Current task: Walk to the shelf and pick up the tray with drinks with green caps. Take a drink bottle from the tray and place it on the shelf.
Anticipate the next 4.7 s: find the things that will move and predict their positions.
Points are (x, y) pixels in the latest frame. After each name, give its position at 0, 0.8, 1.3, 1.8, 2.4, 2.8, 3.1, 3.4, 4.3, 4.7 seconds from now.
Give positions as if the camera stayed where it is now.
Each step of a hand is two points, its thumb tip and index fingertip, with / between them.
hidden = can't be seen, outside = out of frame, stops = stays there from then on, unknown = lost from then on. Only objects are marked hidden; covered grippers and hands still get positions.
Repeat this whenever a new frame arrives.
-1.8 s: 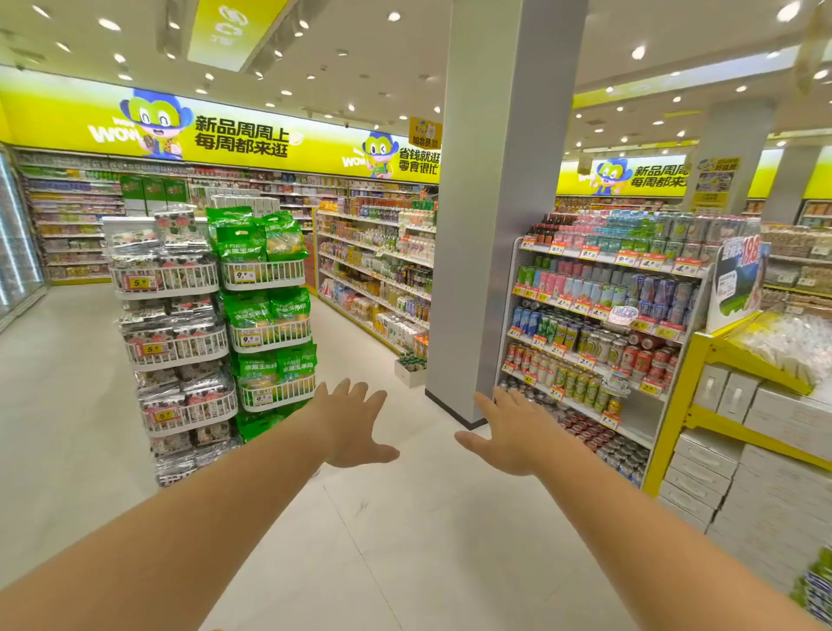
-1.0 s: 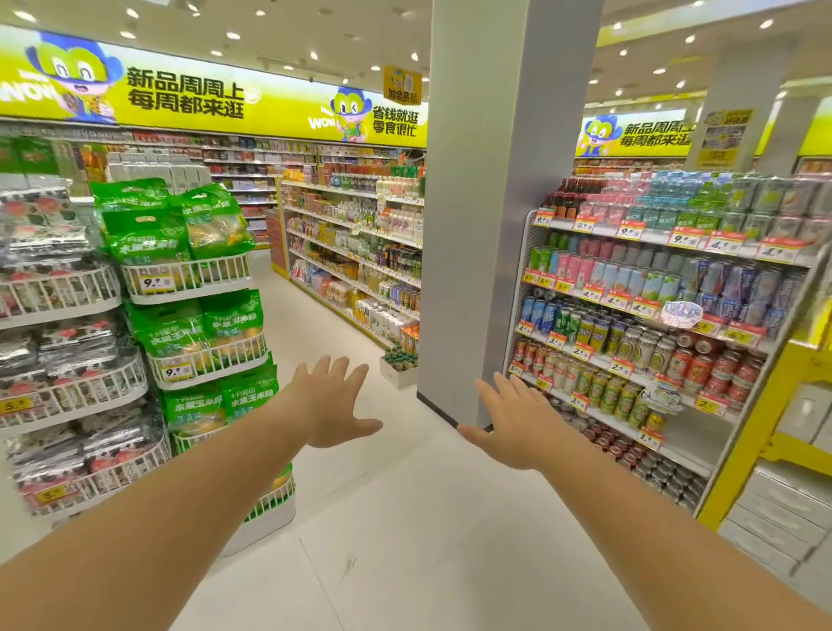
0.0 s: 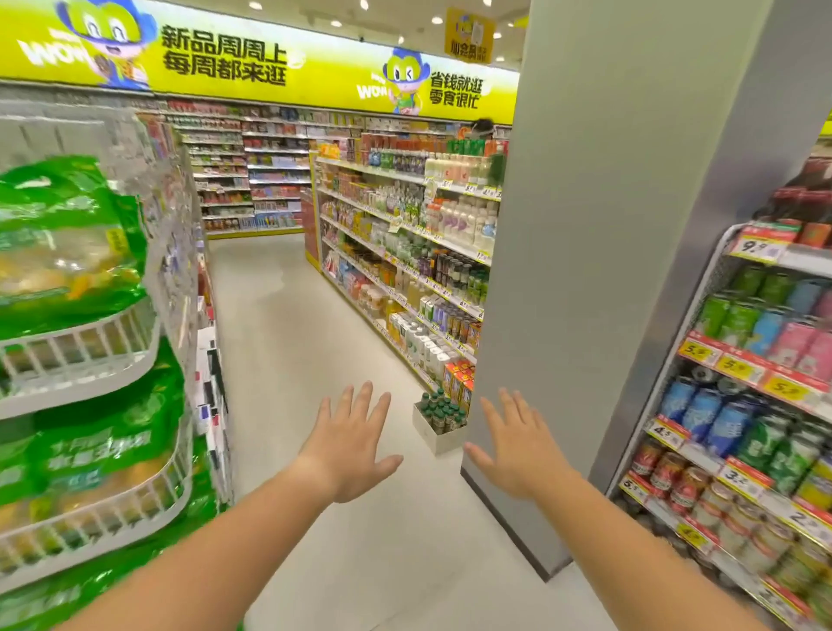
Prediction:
green-capped Starbucks coffee bottle: hidden hidden hidden (424, 388) (424, 388) (424, 400) (425, 398) (428, 382) (458, 297) (496, 288)
green-capped Starbucks coffee bottle: hidden hidden hidden (439, 416) (439, 416) (439, 420) (441, 421) (445, 407) (471, 311) (511, 298)
left hand: (400, 451)/(384, 388) (410, 316)/(407, 298) (412, 310)/(420, 300) (426, 341)/(436, 334) (420, 394)/(429, 387) (421, 409)/(428, 404) (421, 407)/(429, 401) (424, 391)/(431, 386) (459, 301)/(464, 296) (499, 287)/(501, 282)
right hand: (467, 437)/(485, 390) (449, 319)/(461, 308) (435, 323)/(451, 319) (440, 354)/(454, 355) (434, 409)/(441, 416) (431, 422)/(440, 419) (434, 422)/(441, 421) (439, 411)/(445, 408) (469, 311)/(473, 308) (509, 297)/(512, 295)

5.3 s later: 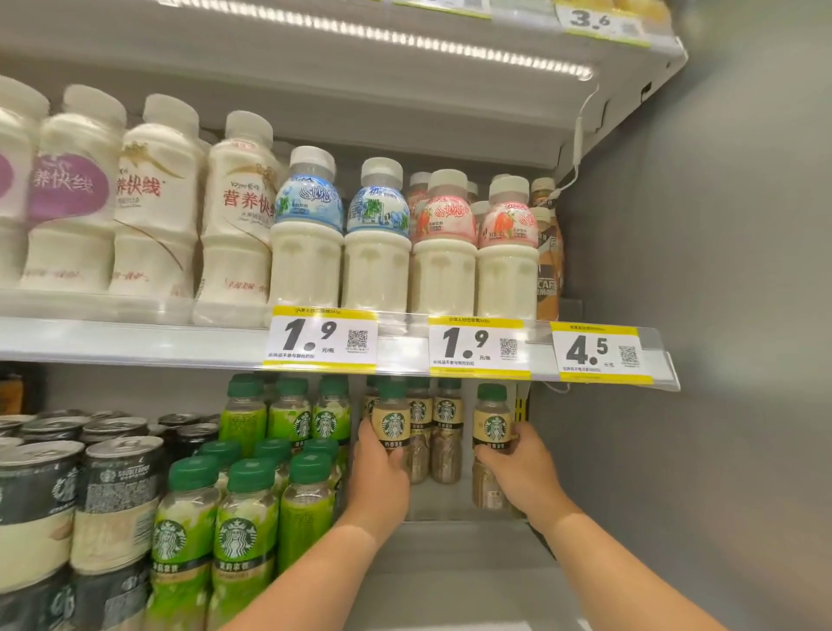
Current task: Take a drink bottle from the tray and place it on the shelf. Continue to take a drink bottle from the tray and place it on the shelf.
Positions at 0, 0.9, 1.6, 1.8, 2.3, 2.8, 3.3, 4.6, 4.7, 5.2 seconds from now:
green-capped Starbucks coffee bottle: (391, 436) (382, 435) (374, 431) stops
green-capped Starbucks coffee bottle: (490, 445) (479, 434) (478, 431) (479, 428) stops
left hand: (397, 456)/(390, 420) (376, 487)/(372, 470) (359, 491)/(345, 449) (366, 490)/(345, 450) (402, 514)/(395, 481) (448, 622)/(409, 529) outside unknown
right hand: (479, 449)/(490, 433) (474, 473)/(483, 466) (475, 467)/(483, 458) (474, 464)/(493, 457) (474, 493)/(494, 467) (472, 595)/(497, 528) outside unknown

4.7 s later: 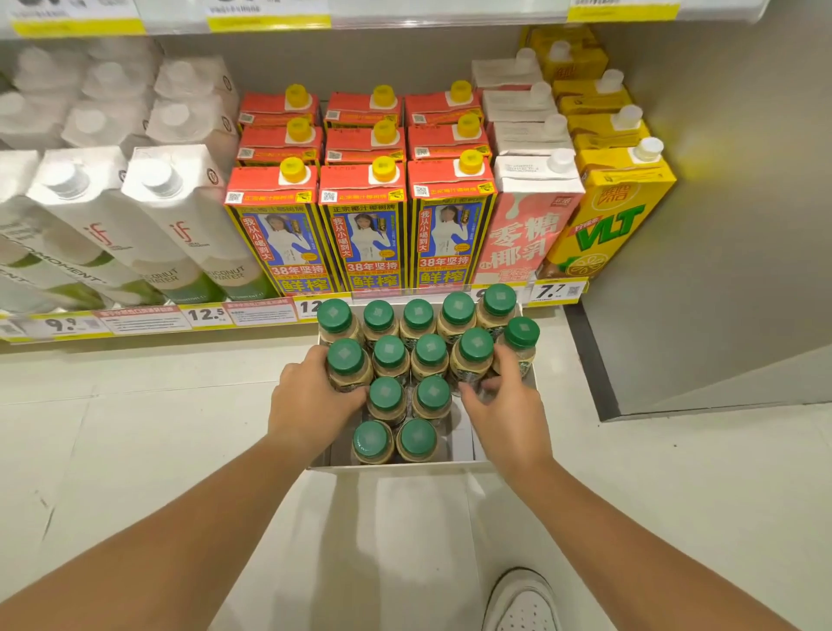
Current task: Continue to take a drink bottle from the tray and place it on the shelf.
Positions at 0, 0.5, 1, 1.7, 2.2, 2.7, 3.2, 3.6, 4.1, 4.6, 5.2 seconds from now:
green-capped Starbucks coffee bottle: (348, 367) (340, 373) (325, 350) hidden hidden hidden hidden outside outside outside outside
green-capped Starbucks coffee bottle: (472, 358) (471, 373) (488, 360) hidden hidden hidden hidden hidden outside outside outside
left hand: (369, 389)/(341, 363) (359, 398)/(339, 367) (351, 360)/(331, 318) unknown
right hand: (463, 385)/(488, 345) (451, 389)/(469, 348) (473, 363)/(490, 320) unknown

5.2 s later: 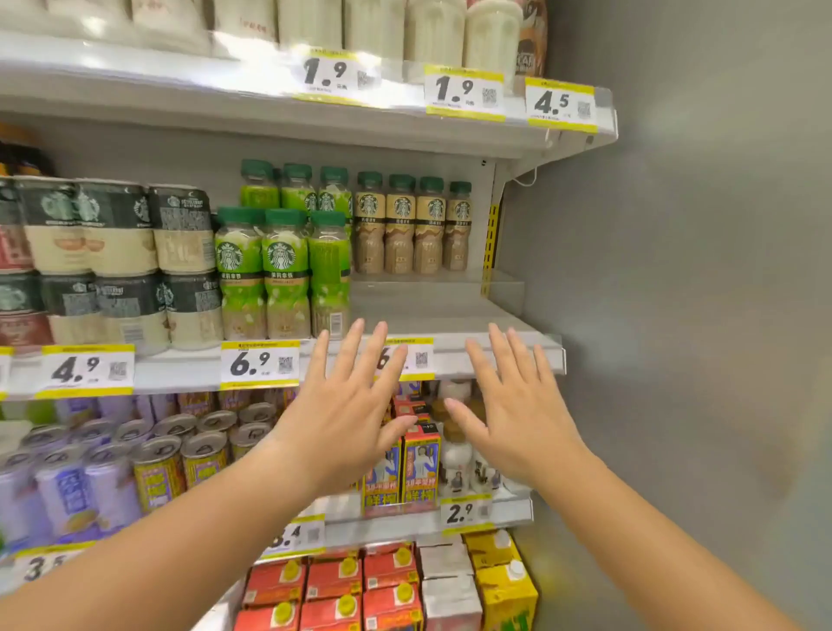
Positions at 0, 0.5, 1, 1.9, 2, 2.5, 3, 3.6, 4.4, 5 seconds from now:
green-capped Starbucks coffee bottle: hidden outside outside outside outside (393, 560) (457, 231) (404, 216) (390, 263) (378, 267)
green-capped Starbucks coffee bottle: hidden outside outside outside outside (438, 562) (527, 254) (478, 215) (460, 226) (457, 230)
left hand: (417, 412)/(398, 348) outside outside outside outside (416, 591)/(401, 563) (484, 237)/(463, 235) (419, 220)/(394, 207) (400, 263)/(366, 246) (383, 305)/(361, 276)
right hand: (449, 396)/(469, 338) outside outside outside outside (416, 592)/(437, 584) (502, 276)/(515, 284) (463, 228)/(470, 236) (447, 243)/(465, 254) (448, 252)/(474, 249)

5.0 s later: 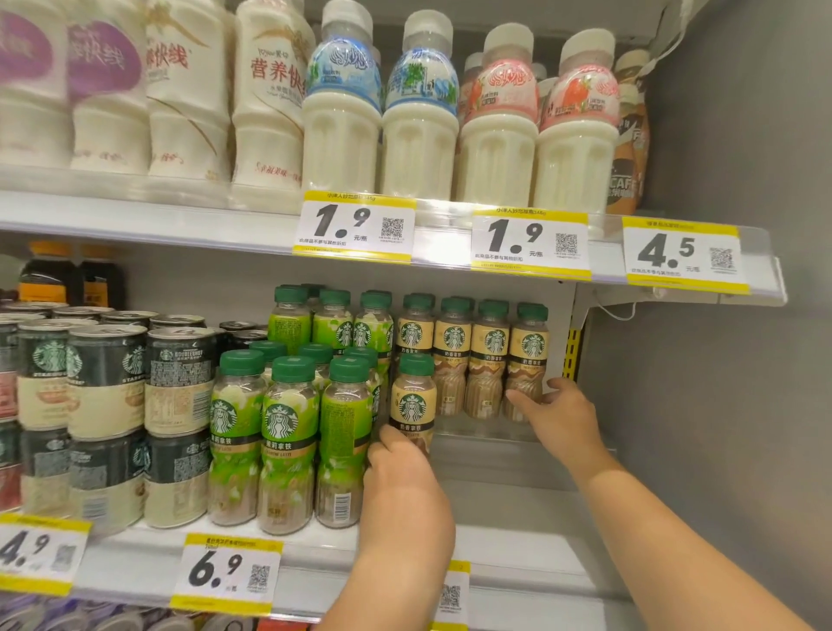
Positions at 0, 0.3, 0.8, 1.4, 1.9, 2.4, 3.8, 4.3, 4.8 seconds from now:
left hand: (414, 474)/(391, 429) (411, 484)/(408, 484) (409, 466)/(402, 466) (435, 476)/(425, 487) (459, 575)/(437, 471) outside outside outside outside
right hand: (511, 388)/(548, 380) (513, 397)/(529, 404) (513, 398)/(521, 403) (519, 404)/(552, 390) (522, 504)/(568, 449) outside outside outside outside

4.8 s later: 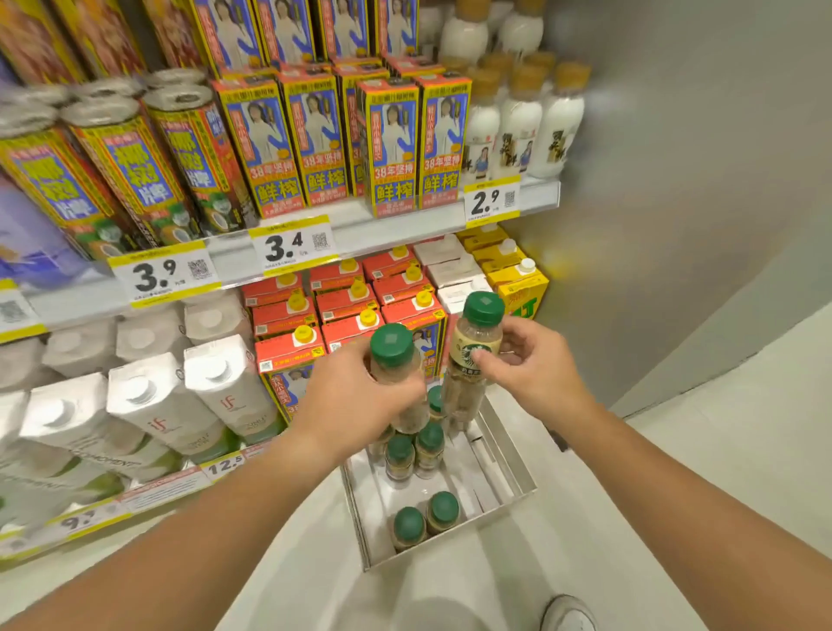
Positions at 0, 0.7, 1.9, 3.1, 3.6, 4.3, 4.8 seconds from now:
green-capped Starbucks coffee bottle: (399, 377) hidden outside outside outside hidden hidden
green-capped Starbucks coffee bottle: (471, 358) outside outside outside outside hidden hidden
right hand: (471, 354)/(474, 331) outside outside outside outside (492, 290)/(504, 220) (463, 459)/(462, 422)

